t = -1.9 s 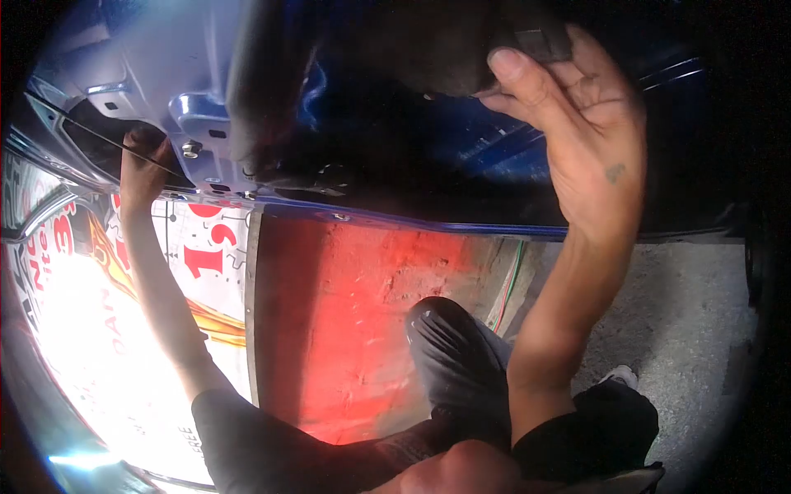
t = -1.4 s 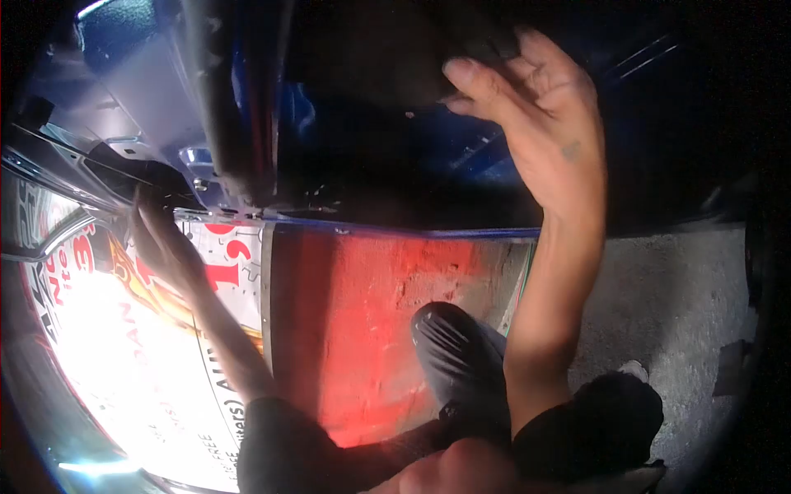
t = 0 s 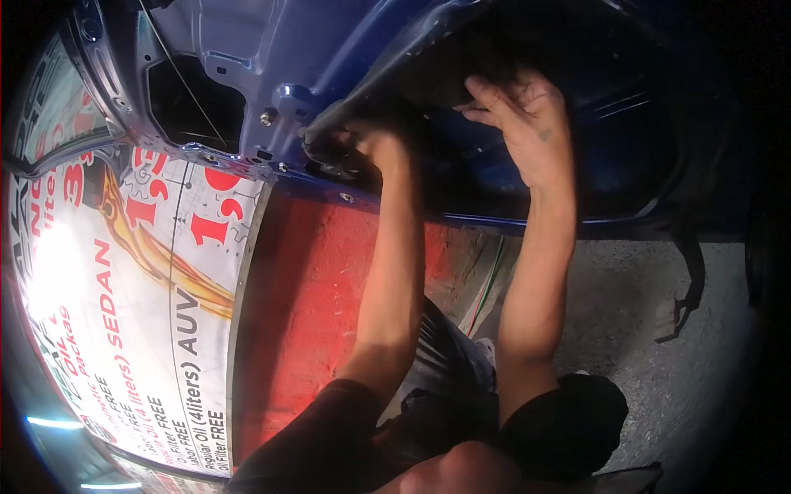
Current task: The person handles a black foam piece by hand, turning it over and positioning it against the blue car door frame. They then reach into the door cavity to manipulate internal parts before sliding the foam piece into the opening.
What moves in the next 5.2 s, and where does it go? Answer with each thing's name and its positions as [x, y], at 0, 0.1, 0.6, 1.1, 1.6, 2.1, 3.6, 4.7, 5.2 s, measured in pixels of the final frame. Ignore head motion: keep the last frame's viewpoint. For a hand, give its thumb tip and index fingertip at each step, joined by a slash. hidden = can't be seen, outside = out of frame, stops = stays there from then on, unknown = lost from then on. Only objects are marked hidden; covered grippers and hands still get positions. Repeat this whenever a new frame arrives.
black foam piece: [439, 80] [438, 78] [428, 91] [427, 78] [429, 87] [424, 94] [391, 124] [379, 125] [373, 122]
left hand: [391, 95]/[351, 106] [392, 103]/[356, 110] [397, 129]/[384, 122] [399, 130]/[404, 128] [373, 122]/[347, 118] [358, 113]/[364, 104] [403, 230]/[379, 177] [238, 145]/[231, 118] [225, 126]/[239, 96]
right hand: [470, 81]/[470, 67] [472, 81]/[470, 68] [467, 79]/[466, 69] [472, 74]/[471, 60] [473, 74]/[474, 56] [471, 72]/[470, 60] [370, 133]/[379, 125] [369, 140]/[376, 121] [358, 127]/[368, 106]

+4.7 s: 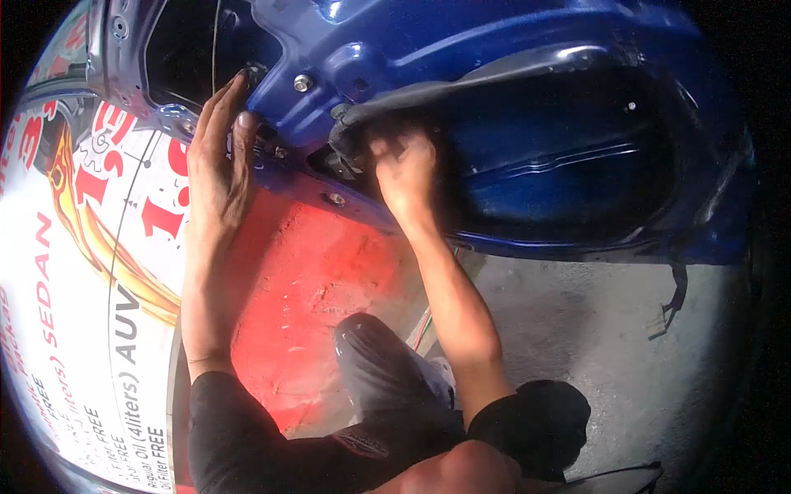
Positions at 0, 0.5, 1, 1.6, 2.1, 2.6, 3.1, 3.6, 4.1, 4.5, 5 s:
black foam piece: [389, 128] [393, 123] [383, 133] [377, 130] [372, 132] [367, 132] [371, 129] [365, 132] [387, 133] [344, 79] [391, 88]
left hand: [248, 111]/[245, 77] [245, 81]/[262, 55] [270, 63]/[259, 87] [246, 44]/[256, 63] [253, 69]/[266, 66] [289, 130]/[259, 79] [278, 139]/[252, 90] [278, 156]/[243, 110] [277, 152]/[243, 102] [195, 155]/[160, 145] [176, 138]/[184, 119]
right hand: [376, 142]/[385, 124] [377, 124]/[390, 106] [373, 146]/[384, 129] [365, 133]/[378, 124] [364, 137]/[371, 126] [369, 134]/[374, 139] [363, 134]/[368, 141] [366, 149]/[365, 143] [377, 148]/[373, 152] [388, 166]/[394, 157] [411, 171]/[419, 155]

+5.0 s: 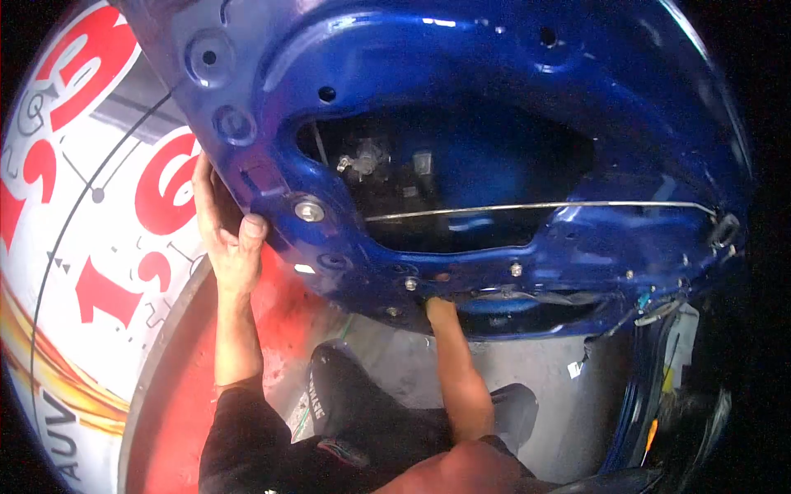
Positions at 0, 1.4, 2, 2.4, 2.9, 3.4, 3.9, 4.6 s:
black foam piece: [408, 191] [398, 190] [380, 178] [403, 186] [403, 189] [399, 191] [384, 191] [380, 191]
left hand: [257, 216]/[205, 147] [312, 207]/[236, 170] [415, 178]/[446, 142] [418, 175]/[393, 165] [407, 175]/[376, 157] [409, 168]/[391, 141] [391, 205]/[433, 164] [338, 399]/[315, 372]
right hand: [413, 276]/[419, 263] [407, 270]/[413, 255] [400, 273]/[404, 254] [403, 272]/[407, 253] [407, 271]/[407, 254] [404, 272]/[402, 257] [403, 277]/[405, 261] [407, 274]/[409, 264]

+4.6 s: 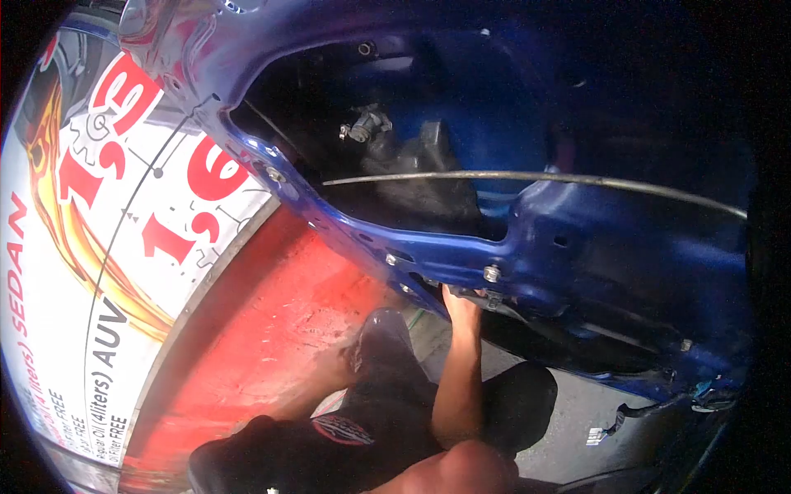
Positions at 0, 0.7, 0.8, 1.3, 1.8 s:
right hand: [440, 266]/[446, 256] [448, 272]/[454, 262] [448, 271]/[456, 261] [445, 273]/[454, 258] [449, 263]/[463, 248]

